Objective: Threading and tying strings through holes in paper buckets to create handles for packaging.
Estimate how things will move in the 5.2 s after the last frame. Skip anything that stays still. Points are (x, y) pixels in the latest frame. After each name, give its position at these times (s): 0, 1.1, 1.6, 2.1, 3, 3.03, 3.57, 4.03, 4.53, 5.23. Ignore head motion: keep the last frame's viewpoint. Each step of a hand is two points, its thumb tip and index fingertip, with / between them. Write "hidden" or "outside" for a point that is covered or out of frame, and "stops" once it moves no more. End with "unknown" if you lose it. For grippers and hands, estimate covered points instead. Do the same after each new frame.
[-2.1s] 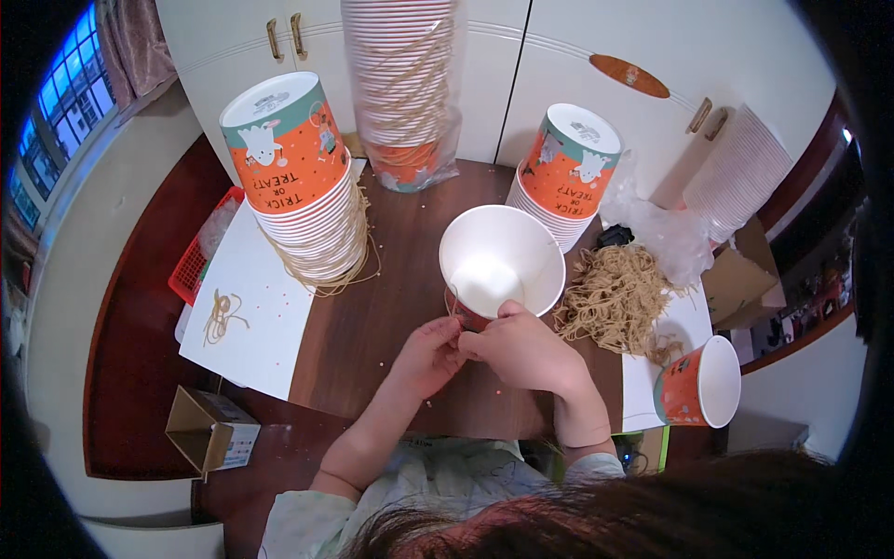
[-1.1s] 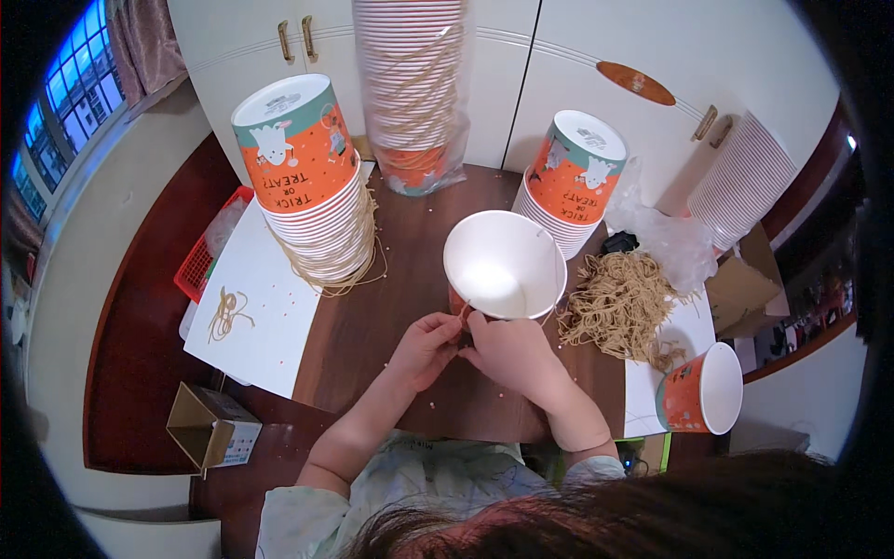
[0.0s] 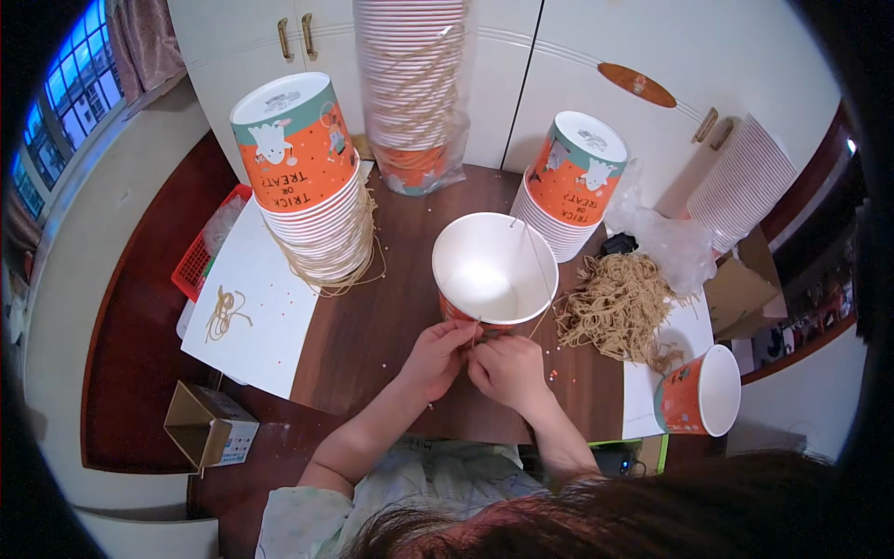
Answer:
orange Halloween paper bucket: (493, 275) (481, 234) (279, 41) (292, 128) stops
orange Halloween paper bucket: (578, 168) (578, 168) (578, 168) (578, 168) (578, 168) (578, 168) (573, 166) (551, 147) (566, 122) (550, 140)
short stack of orange paper buckets: (557, 224) (557, 224) (557, 224) (557, 224) (557, 224) (557, 224) (557, 224) (524, 225) (532, 209) (540, 215)
tan twine string: (545, 307) (445, 372) (296, 190) (330, 232) hidden hidden hidden hidden hidden hidden
left hand: (467, 325)/(473, 325) (411, 255)/(395, 265) (226, 121)/(219, 120) (247, 186)/(238, 164) (315, 178)/(244, 137) (314, 180)/(245, 139) (413, 214)/(394, 173) (441, 221)/(427, 187) (450, 224)/(437, 192) (416, 190)/(395, 154)
right hand: (473, 357)/(485, 361) (459, 389)/(466, 389) (331, 231)/(315, 191) (341, 259)/(331, 230) (372, 270)/(362, 232) (387, 261)/(380, 221) (578, 179)/(597, 156) (566, 166)/(594, 140) (579, 142)/(607, 119) (629, 182)/(638, 174)

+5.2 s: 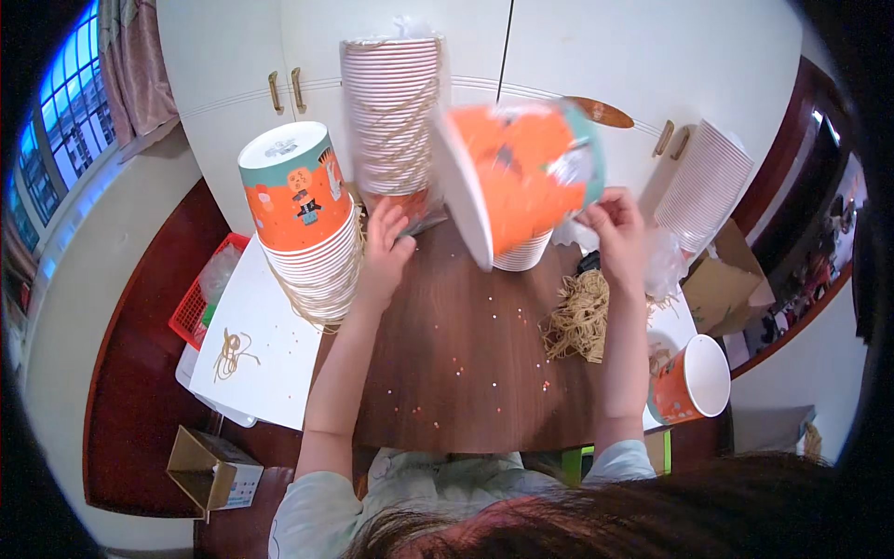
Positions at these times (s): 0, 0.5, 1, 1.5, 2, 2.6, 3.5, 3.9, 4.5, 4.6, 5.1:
orange Halloween paper bucket: (517, 177) (431, 250) (421, 242) stops
orange Halloween paper bucket: hidden (526, 187) (523, 186) (536, 149) (469, 162) (475, 315) (466, 320) (469, 322) (487, 338) stops
tan twine string: hidden hidden hidden hidden hidden hidden hidden (544, 326) (552, 259) (523, 274) (484, 276)
left hand: (405, 231)/(384, 200) (370, 233)/(355, 211) (391, 238)/(382, 222) (404, 243)/(397, 230) (390, 239)/(382, 225) (393, 240)/(386, 227) (415, 289)/(419, 278) (420, 293)/(424, 284) (455, 277)/(457, 263) (460, 277)/(466, 265) (474, 300)/(489, 310)
right hand: (588, 204)/(596, 196) (453, 265)/(456, 257) (523, 190)/(532, 167) (558, 149)/(567, 136) (504, 172)/(517, 157) (515, 325)/(522, 306) (551, 296)/(548, 293) (549, 337)/(550, 332) (562, 257)/(559, 258) (540, 259)/(537, 261) (494, 267)/(493, 268)

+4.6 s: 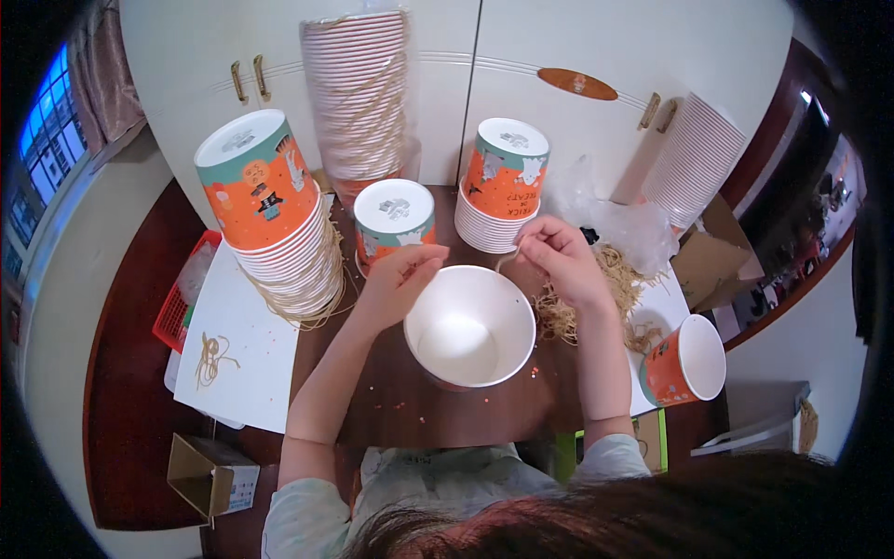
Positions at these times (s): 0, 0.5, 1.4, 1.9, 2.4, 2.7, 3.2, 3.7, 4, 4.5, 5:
orange Halloween paper bucket: (469, 327) (469, 327) (469, 327) (469, 327) (477, 323) (491, 319) (494, 325) (500, 316) (511, 310) (516, 299) (486, 292)
tan twine string: (504, 259) (462, 262) (437, 312) (454, 336) (472, 360) (450, 340) (441, 343) (444, 346) (457, 325) (461, 311) (459, 303)
left hand: (437, 264)/(443, 251) (453, 288)/(469, 298) (437, 328)/(422, 313) (441, 346)/(423, 328) (428, 295)/(420, 284) (441, 293)/(434, 280) (446, 298)/(439, 285) (450, 298)/(437, 290) (438, 312)/(440, 310) (449, 315)/(451, 307) (424, 294)/(423, 296)
right hand: (522, 242)/(519, 244) (473, 252)/(472, 253) (442, 318)/(441, 321) (466, 339)/(463, 336) (470, 364)/(468, 359) (462, 347)/(464, 345) (452, 349)/(455, 347) (453, 345)/(455, 342) (461, 330)/(464, 327) (467, 314)/(467, 310) (486, 308)/(485, 299)

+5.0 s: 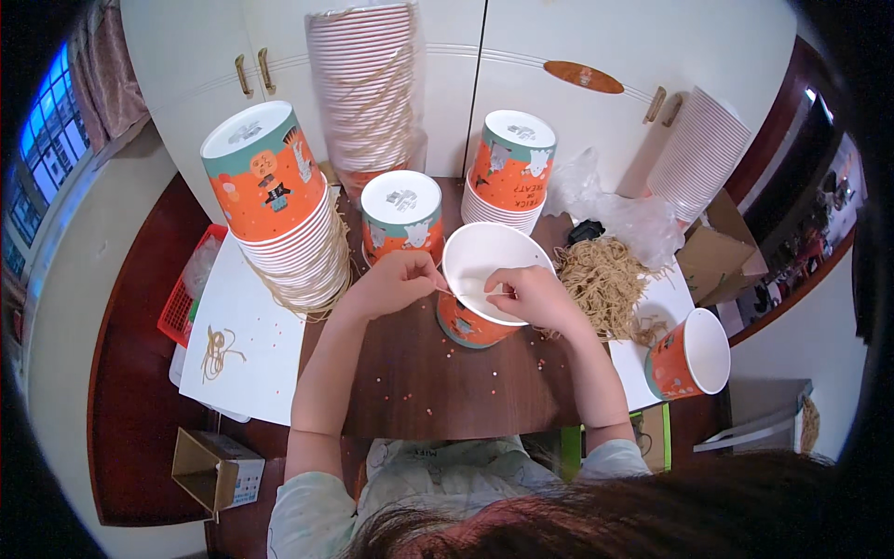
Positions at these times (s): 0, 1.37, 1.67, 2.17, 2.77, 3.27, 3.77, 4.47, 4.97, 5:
tan twine string: (468, 293) (469, 284) (470, 287) (455, 300) (448, 296) (447, 296) (452, 295) (453, 297) (445, 292) (446, 293)
left hand: (432, 285)/(432, 286) (463, 292)/(464, 295) (458, 287)/(464, 290) (445, 284)/(444, 276) (449, 296)/(439, 275) (436, 312)/(426, 305) (442, 292)/(445, 284) (445, 289)/(445, 288) stops
right hand: (494, 299)/(493, 291) (491, 281)/(475, 279) (469, 292)/(466, 283) (464, 322)/(460, 318) (455, 305)/(461, 299) (460, 297)/(465, 292) (460, 298)/(465, 295) (465, 295)/(471, 283) (481, 300)/(478, 282) (477, 299)/(476, 281)

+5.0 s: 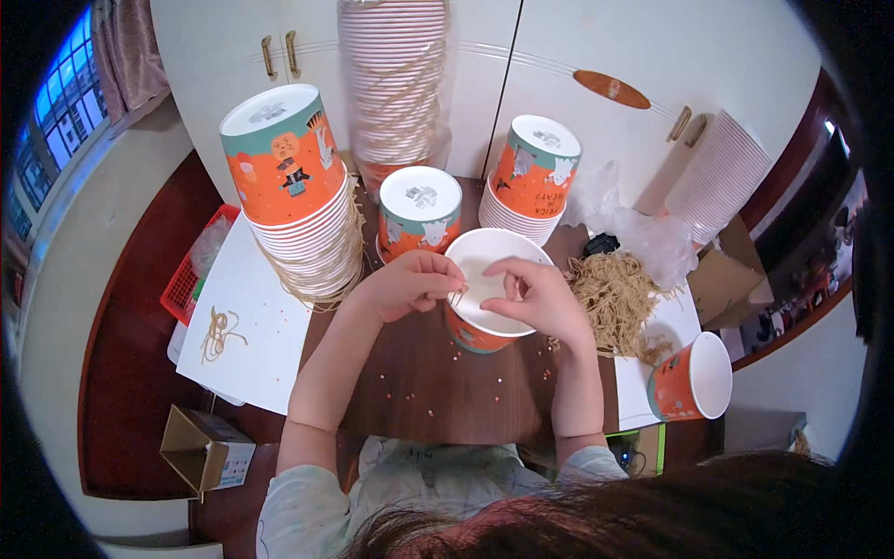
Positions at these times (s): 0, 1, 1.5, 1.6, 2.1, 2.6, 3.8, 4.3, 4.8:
orange Halloween paper bucket: (497, 289) (499, 288) (499, 288) (500, 288) (500, 289) (501, 287) (491, 293) (489, 298) (481, 303)
tan twine string: (460, 295) (468, 294) (467, 292) (467, 292) (466, 292) (468, 291) (439, 369) (444, 378) (438, 402)
left hand: (457, 286)/(460, 285) (468, 291)/(465, 291) (458, 281)/(459, 281) (463, 287)/(463, 287) (468, 281)/(466, 284) (460, 274)/(456, 277) (421, 385)/(428, 382) (438, 399)/(442, 399) (448, 357)/(452, 356)
right hand: (490, 304)/(490, 285) (483, 284)/(484, 282) (483, 278)/(482, 281) (484, 276)/(483, 279) (481, 278)/(479, 282) (480, 278)/(478, 286) (428, 435)/(421, 425) (428, 444)/(425, 436) (427, 493)/(421, 481)

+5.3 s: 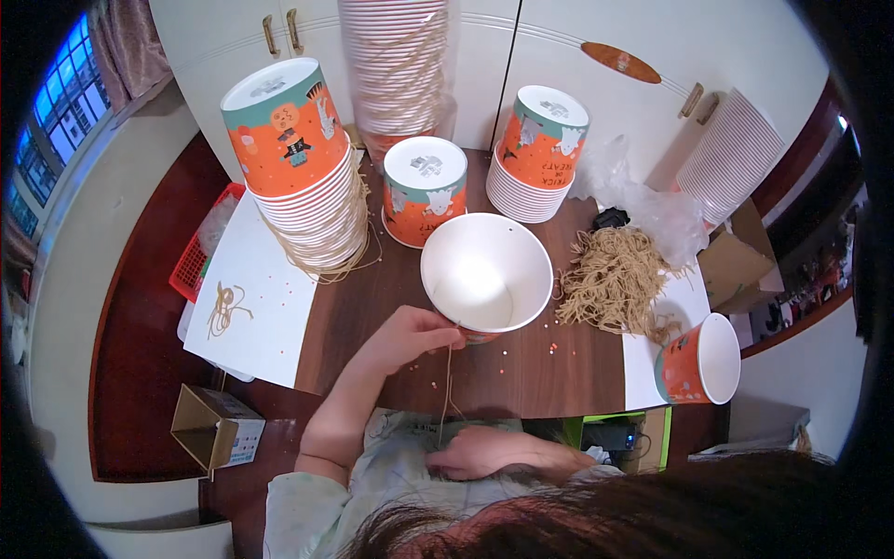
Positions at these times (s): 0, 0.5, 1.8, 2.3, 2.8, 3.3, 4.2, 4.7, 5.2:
orange Halloween paper bucket: (486, 277) (484, 276) (511, 250) (518, 257) stops
tan twine string: (448, 375) (525, 396) (488, 282) (481, 282) stops
left hand: (452, 323)/(454, 330) (453, 215)/(443, 199) (469, 285)/(456, 279) (474, 292)/(461, 284) stops
right hand: (449, 470)/(442, 461) (638, 510)/(624, 513) (483, 270)/(488, 258) (481, 267)/(485, 261) (480, 267)/(485, 260) (480, 270)/(486, 265) (478, 272)/(487, 264) (473, 274)/(485, 265) (471, 274)/(484, 265)

